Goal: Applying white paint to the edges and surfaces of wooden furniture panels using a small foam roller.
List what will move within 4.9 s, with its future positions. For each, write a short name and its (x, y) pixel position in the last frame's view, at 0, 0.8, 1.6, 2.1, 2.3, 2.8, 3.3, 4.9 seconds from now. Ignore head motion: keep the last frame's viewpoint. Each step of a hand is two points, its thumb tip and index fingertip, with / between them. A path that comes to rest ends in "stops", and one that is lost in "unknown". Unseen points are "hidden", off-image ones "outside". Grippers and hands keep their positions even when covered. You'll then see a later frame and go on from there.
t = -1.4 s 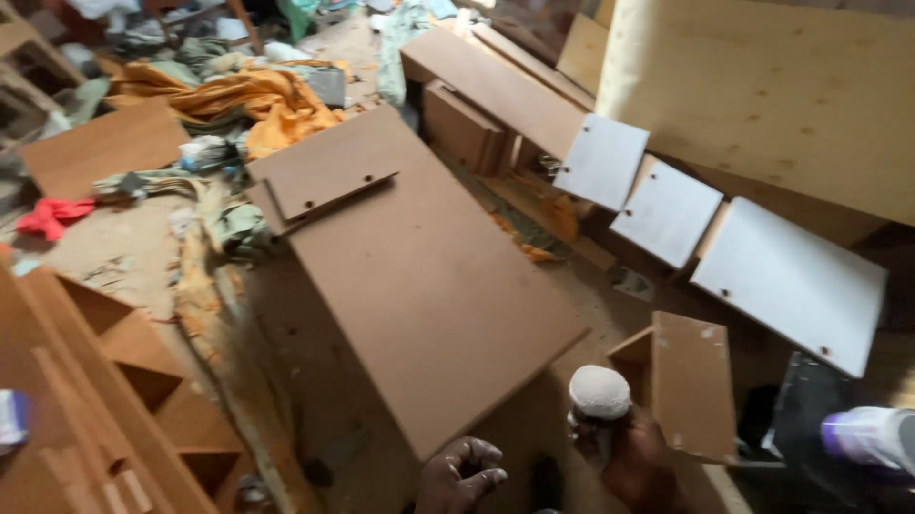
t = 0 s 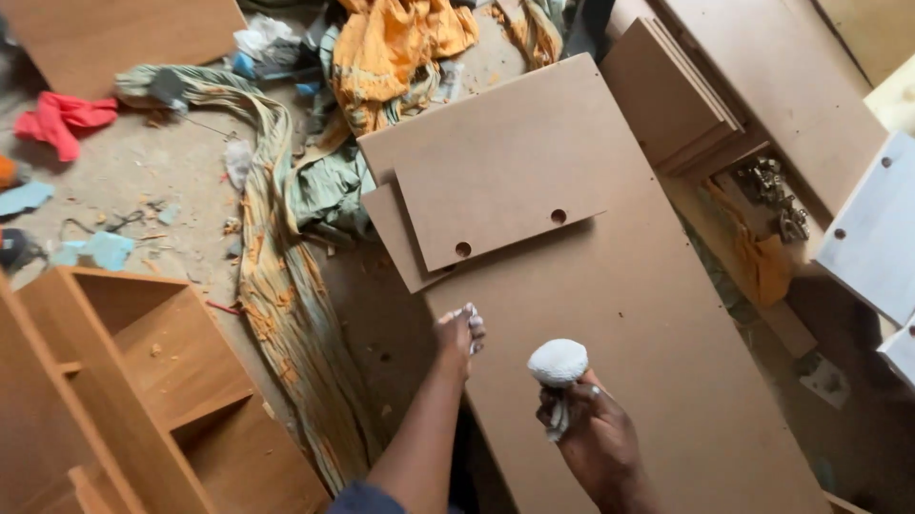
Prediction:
white cloth paint pad: (558, 364) (558, 353) outside outside outside outside outside outside
brown MDF door panel with recessed handle: (497, 178) (504, 235) outside outside outside outside outside outside
left hand: (471, 305)/(471, 313) (466, 302)/(469, 305) outside outside outside outside outside outside
right hand: (567, 386)/(556, 354) (571, 378)/(565, 345) outside outside outside outside outside outside

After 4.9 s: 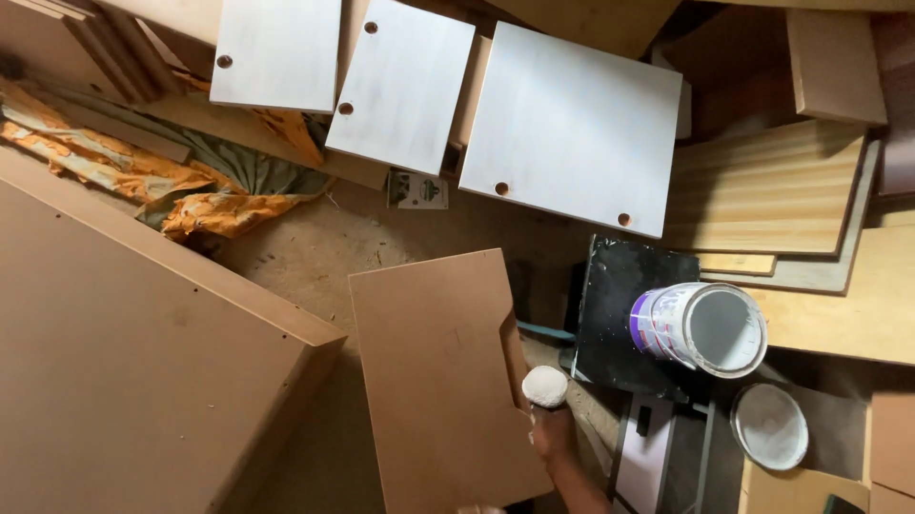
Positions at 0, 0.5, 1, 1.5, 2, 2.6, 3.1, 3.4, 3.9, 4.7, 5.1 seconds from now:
white cloth paint pad: (543, 387) (623, 405) (710, 324) (703, 325) (695, 326) (700, 336) (702, 335) (702, 332) (696, 333) (686, 335) (708, 342)
brown MDF door panel with recessed handle: (443, 385) (437, 349) stops
left hand: (494, 513)/(490, 512) (559, 438)/(562, 442) (724, 416)/(699, 382) (698, 395)/(668, 365) (709, 389)/(674, 359) (720, 386)/(691, 350) (723, 382)/(700, 340) (720, 379)/(697, 343) (705, 378)/(678, 351) (715, 377)/(691, 348) (718, 385)/(696, 344)
right hand: (529, 401)/(534, 394) (650, 402)/(634, 390) (708, 324)/(707, 315) (692, 335)/(693, 333) (713, 323)/(703, 332) (709, 319)/(701, 331) (712, 321)/(704, 325) (715, 317)/(704, 326) (700, 327)/(699, 332) (703, 325)/(694, 323) (707, 329)/(703, 337)

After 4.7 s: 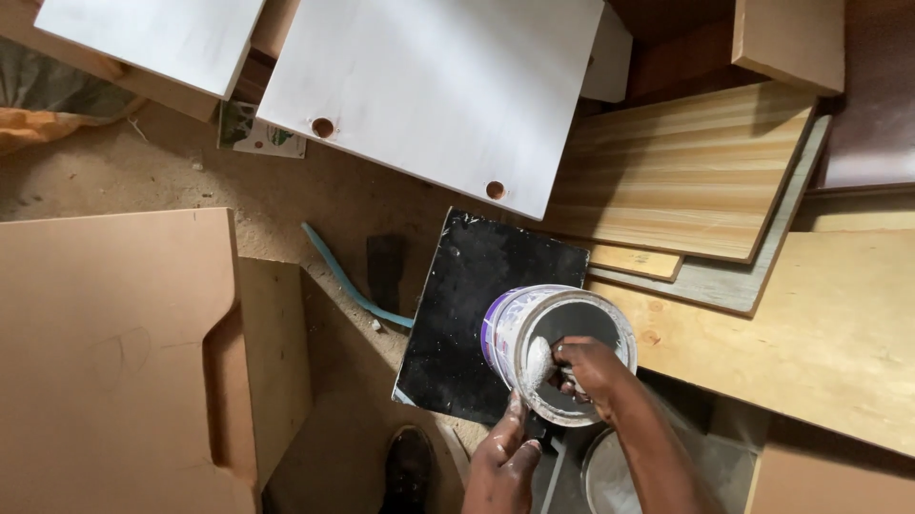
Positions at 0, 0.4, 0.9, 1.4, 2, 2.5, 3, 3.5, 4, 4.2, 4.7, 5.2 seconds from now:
white cloth paint pad: (539, 363) (557, 379) (555, 367) (546, 362) (303, 368) (251, 423) (225, 334) (208, 360) (243, 359) (228, 389) (245, 324) (245, 431)
brown MDF door panel with recessed handle: (103, 364) (103, 364) (103, 364) (103, 364) (98, 425) (51, 423) (51, 420) (60, 419) (64, 412) (63, 410) stops
left hand: (536, 443)/(525, 390) (534, 459)/(529, 386) (526, 454)/(527, 389) (494, 450)/(503, 415) (115, 375)/(89, 462) (77, 396)/(62, 476) (88, 406)/(69, 471) (88, 404)/(71, 465) (85, 408)/(78, 459) (89, 405)/(77, 460) (86, 408)/(74, 463) (72, 414)/(74, 452)
right hand: (559, 352)/(556, 346) (559, 360)/(553, 370) (566, 349)/(563, 363) (564, 347)/(556, 360) (315, 373)/(313, 346) (254, 426)/(245, 410) (238, 345)/(242, 344) (227, 379)/(231, 375) (242, 376)/(249, 372) (230, 400)/(240, 400) (266, 314)/(266, 321) (250, 418)/(262, 423)

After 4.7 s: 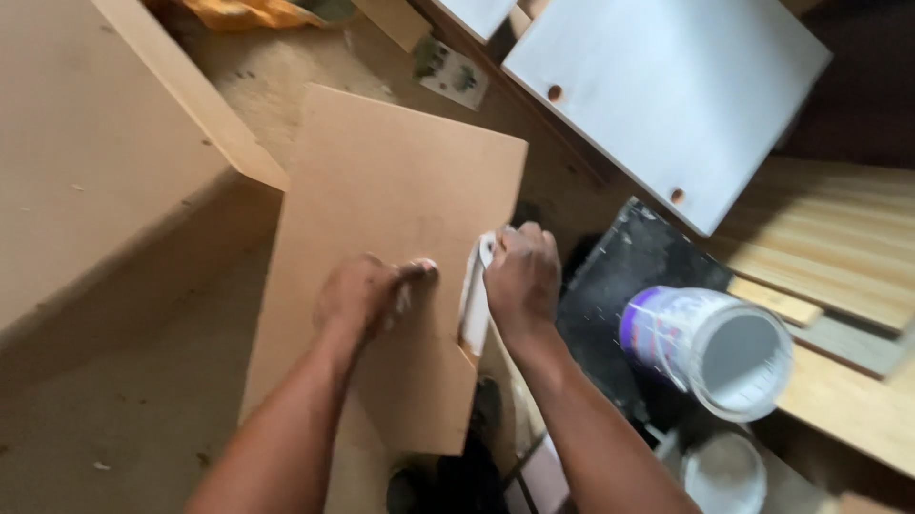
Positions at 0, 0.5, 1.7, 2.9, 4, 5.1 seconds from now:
white cloth paint pad: (489, 248) (467, 334) (462, 346) (468, 340) (508, 244) (463, 372)
right hand: (510, 246)/(506, 251) (476, 325)/(480, 332) (476, 343)/(470, 340) (468, 361)/(476, 366) (519, 238)/(514, 239) (472, 355)/(467, 349)

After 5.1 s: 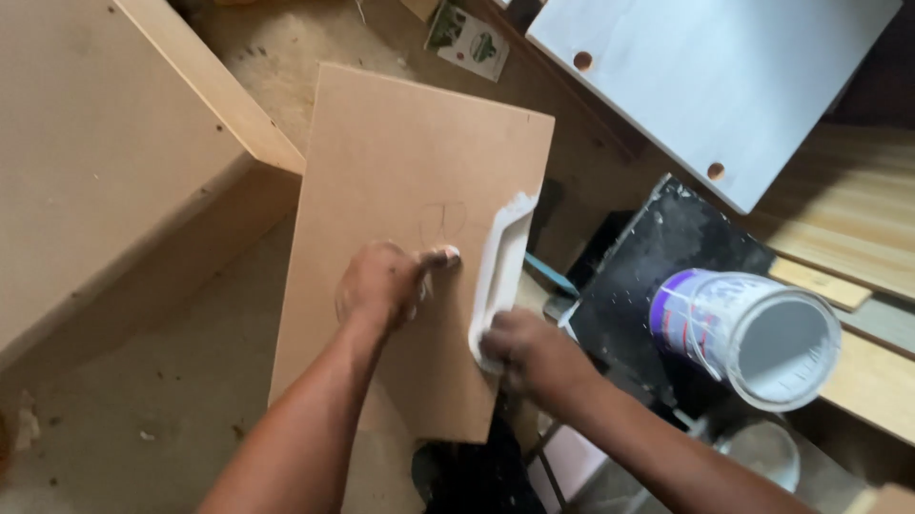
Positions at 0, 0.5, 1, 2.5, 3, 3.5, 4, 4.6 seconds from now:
white cloth paint pad: (490, 357) (502, 369) (488, 355) (531, 231) (552, 158) (513, 239) (501, 327) (534, 215)
brown MDF door panel with recessed handle: (412, 253) (410, 245) (407, 247) (402, 263) (407, 259) (407, 263) (411, 255) (415, 271)
left hand: (448, 254)/(420, 294) (443, 259)/(422, 291) (451, 244)/(417, 293) (460, 248)/(416, 302) (467, 243)/(423, 300) (456, 239)/(421, 303) (457, 237)/(421, 297) (444, 251)/(427, 293)
right hand: (499, 340)/(494, 333) (520, 369)/(505, 350) (506, 359)/(495, 346) (533, 247)/(526, 239) (557, 148)/(544, 148) (518, 244)/(516, 256) (512, 349)/(497, 353) (527, 220)/(528, 226)

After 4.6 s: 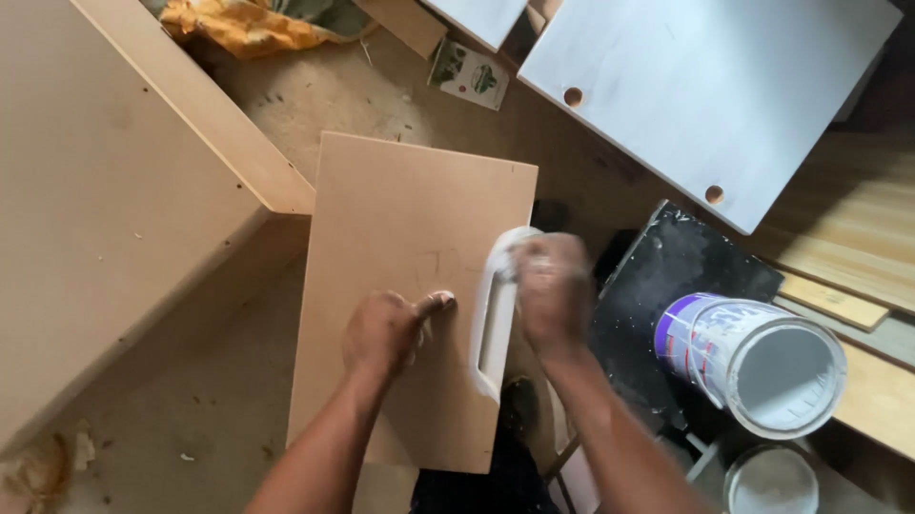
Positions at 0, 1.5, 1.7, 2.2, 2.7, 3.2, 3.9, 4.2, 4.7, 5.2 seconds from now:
white cloth paint pad: (518, 247) hidden hidden (730, 361) (743, 370) (682, 364) (491, 324) (504, 266) (501, 265) (499, 280)
brown MDF door panel with recessed handle: (412, 303) (382, 281) (382, 281) (382, 281) (382, 281) (382, 281) (401, 291) stops
left hand: (431, 289)/(418, 327) (695, 424)/(678, 396) (679, 424)/(662, 402) (736, 434)/(708, 381) (727, 432)/(721, 383) (531, 325)/(542, 343) (431, 325)/(413, 358) (418, 326)/(412, 358) (409, 327)/(411, 357) (404, 321)/(414, 349)
right hand: (511, 252)/(513, 257) (728, 345)/(735, 348) (748, 345)/(758, 350) (753, 353)/(742, 354) (752, 357)/(760, 371) (701, 359)/(665, 335) (492, 338)/(494, 332) (506, 278)/(510, 275) (503, 266)/(506, 270) (497, 293)/(503, 290)

